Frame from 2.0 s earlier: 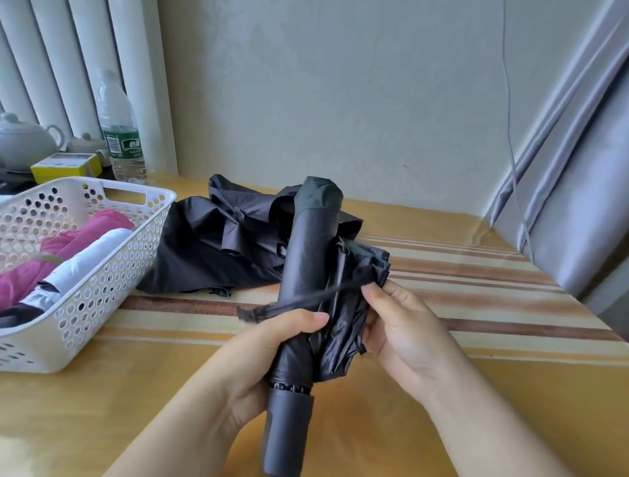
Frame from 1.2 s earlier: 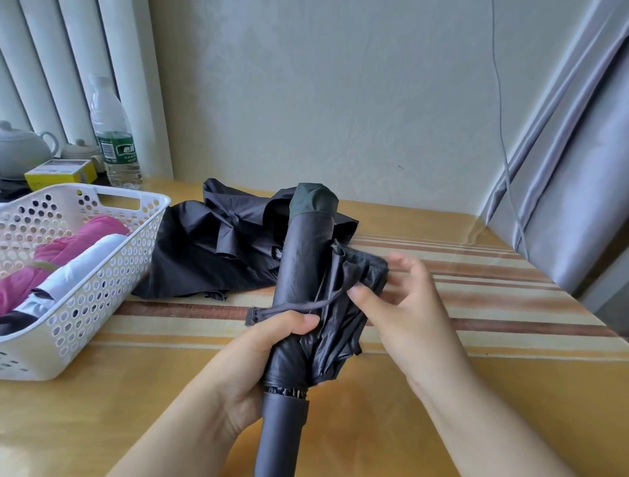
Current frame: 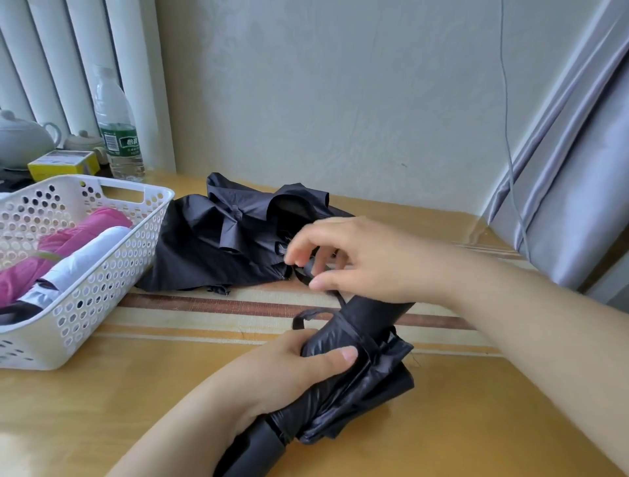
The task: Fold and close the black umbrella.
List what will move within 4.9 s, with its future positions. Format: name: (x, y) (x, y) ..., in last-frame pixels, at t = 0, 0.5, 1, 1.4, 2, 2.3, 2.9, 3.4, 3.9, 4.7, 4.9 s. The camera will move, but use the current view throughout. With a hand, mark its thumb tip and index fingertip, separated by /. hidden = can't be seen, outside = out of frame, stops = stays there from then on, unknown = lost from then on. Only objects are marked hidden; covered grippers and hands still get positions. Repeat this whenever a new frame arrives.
black umbrella with dark green tip: (339, 369) (346, 364) (344, 344) (354, 349) (347, 359) (335, 334) (318, 332) (324, 344) (325, 344) stops
left hand: (367, 350)/(361, 350) (348, 390)/(352, 364) (332, 370)/(337, 324) (294, 347)/(318, 330) (344, 374)/(330, 346) (339, 351)/(318, 324) (334, 357)/(307, 316) (352, 363)/(301, 342) (323, 351)/(336, 349) (339, 344)/(339, 337) (330, 330)/(342, 328)
right hand: (306, 286)/(284, 264) (355, 368)/(319, 331) (361, 344)/(355, 333) (358, 379)/(359, 350) (358, 360)/(342, 312) (346, 332)/(346, 314) (336, 317)/(346, 323) (338, 326)/(353, 335) (348, 345)/(363, 348) (338, 328)/(356, 333) (346, 332)/(358, 336)

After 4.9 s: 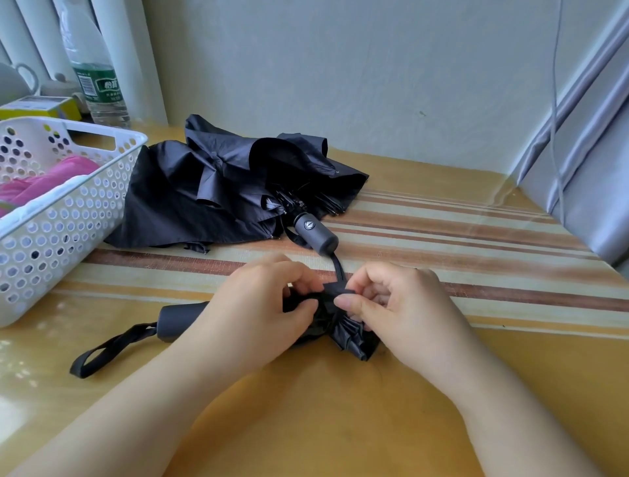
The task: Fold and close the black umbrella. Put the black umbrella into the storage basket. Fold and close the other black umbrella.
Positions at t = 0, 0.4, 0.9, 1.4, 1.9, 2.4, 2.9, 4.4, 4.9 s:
black umbrella with dark green tip: (310, 315) (306, 318) (303, 317) (296, 306) (293, 303) (103, 205) outside (25, 184) (25, 184)
black folding umbrella with button handle: (244, 187) (244, 187) (244, 187) (244, 187) (244, 187) (244, 187) (244, 187) (253, 185) (259, 182)
left hand: (316, 293)/(328, 292) (334, 301)/(342, 292) (323, 275)/(326, 287) (310, 345)/(304, 284) (285, 333)/(284, 293) (67, 211)/(28, 227) outside (133, 169)/(117, 118) (222, 197)/(204, 161)
right hand: (333, 297)/(347, 302) (340, 295)/(351, 302) (323, 286)/(332, 286) (327, 278)/(330, 284) (323, 274)/(324, 285) (107, 130)/(136, 161) outside (301, 221)/(313, 193) (287, 221)/(312, 223)

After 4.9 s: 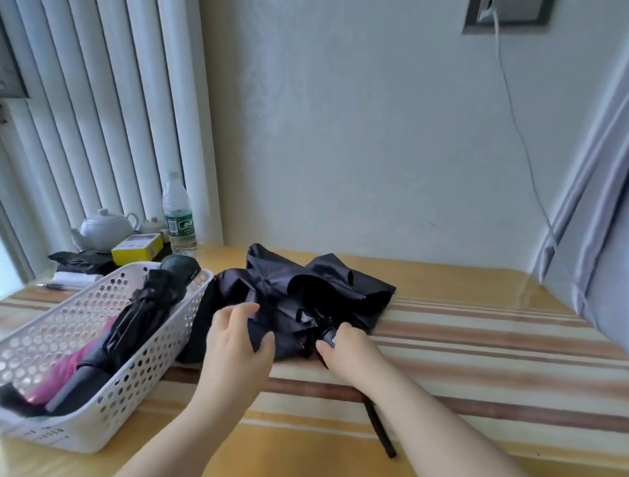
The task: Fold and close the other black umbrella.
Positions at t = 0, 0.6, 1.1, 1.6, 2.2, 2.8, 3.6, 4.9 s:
black folding umbrella with button handle: (295, 300) (348, 291) (340, 303) (328, 328) (366, 335) (372, 331) (365, 338) (384, 314)
left hand: (268, 328)/(256, 299) (367, 331)/(363, 320) (353, 361)/(352, 349) (329, 353)/(342, 359) (391, 405)/(362, 385) (337, 356)/(306, 325) (354, 392)/(358, 368) (383, 416)/(369, 352)
right hand: (319, 338)/(339, 337) (350, 376)/(355, 338) (348, 319)/(348, 329) (355, 336)/(323, 345) (358, 341)/(368, 322) (367, 340)/(380, 320) (346, 357)/(365, 314) (363, 345)/(425, 293)

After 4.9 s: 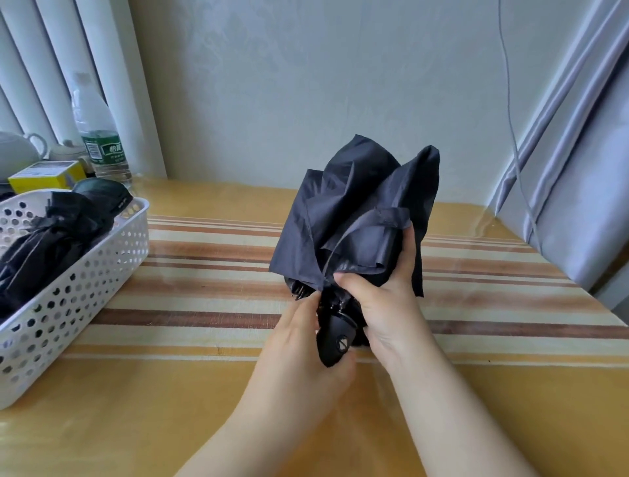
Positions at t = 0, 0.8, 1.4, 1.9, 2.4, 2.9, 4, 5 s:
black folding umbrella with button handle: (354, 236) (355, 247) (320, 260) (341, 252) (350, 248) (356, 250) (292, 254) (291, 257)
left hand: (351, 341)/(337, 277) (361, 366)/(342, 274) (291, 278)/(317, 256) (266, 276)/(272, 287) (344, 315)/(352, 302) (348, 341)/(358, 306) (306, 292)/(305, 299) (297, 278)/(318, 299)
right hand: (330, 272)/(397, 215) (334, 282)/(348, 243) (304, 295)/(306, 257) (333, 276)/(344, 244) (332, 269)/(349, 237) (335, 276)/(363, 234) (355, 245)/(384, 223) (309, 294)/(278, 291)

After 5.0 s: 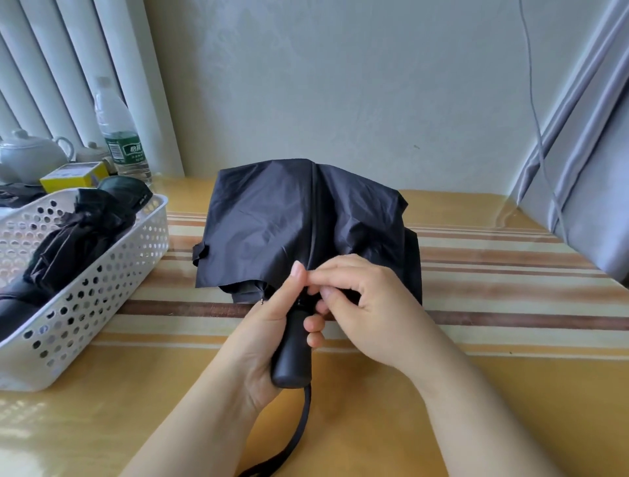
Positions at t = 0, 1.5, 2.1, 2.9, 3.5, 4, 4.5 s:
black folding umbrella with button handle: (305, 246) (342, 234) (321, 240) (308, 228) (284, 227) (278, 218) (260, 212)
left hand: (311, 266)/(332, 288) (361, 316)/(312, 285) (339, 320)/(307, 229) (308, 279)/(269, 215) (296, 262)/(257, 215) (284, 257)/(240, 213) (269, 256)/(225, 214)
right hand: (323, 283)/(292, 280) (333, 270)/(367, 215) (309, 269)/(317, 221) (407, 230)/(395, 231) (375, 267)/(381, 216) (420, 234)/(418, 207) (395, 280)/(387, 222)

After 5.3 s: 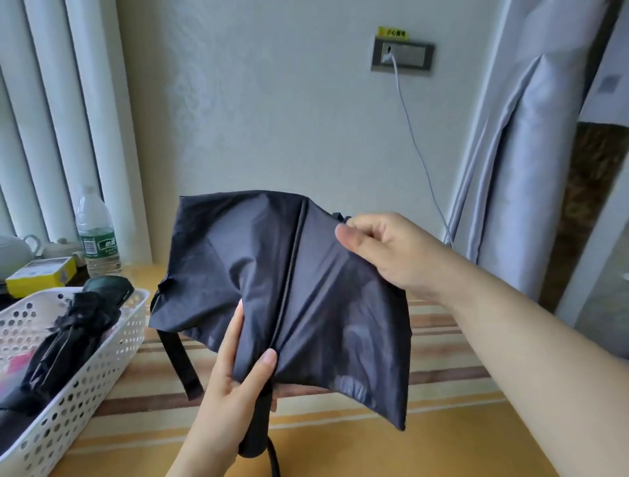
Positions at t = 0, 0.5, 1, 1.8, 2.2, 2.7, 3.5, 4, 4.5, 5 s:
black folding umbrella with button handle: (285, 300) (308, 299) (307, 298) (312, 306) (279, 300) (281, 297) (267, 294) (281, 289) (289, 293) (298, 299)
right hand: (328, 226)/(364, 260) (366, 204)/(395, 237) (346, 220)/(347, 219) (357, 230)/(364, 238) (353, 196)/(348, 205) (357, 283)/(353, 266) (352, 233)/(366, 262) (361, 224)/(361, 239) (389, 198)/(408, 233) (363, 225)/(369, 233)

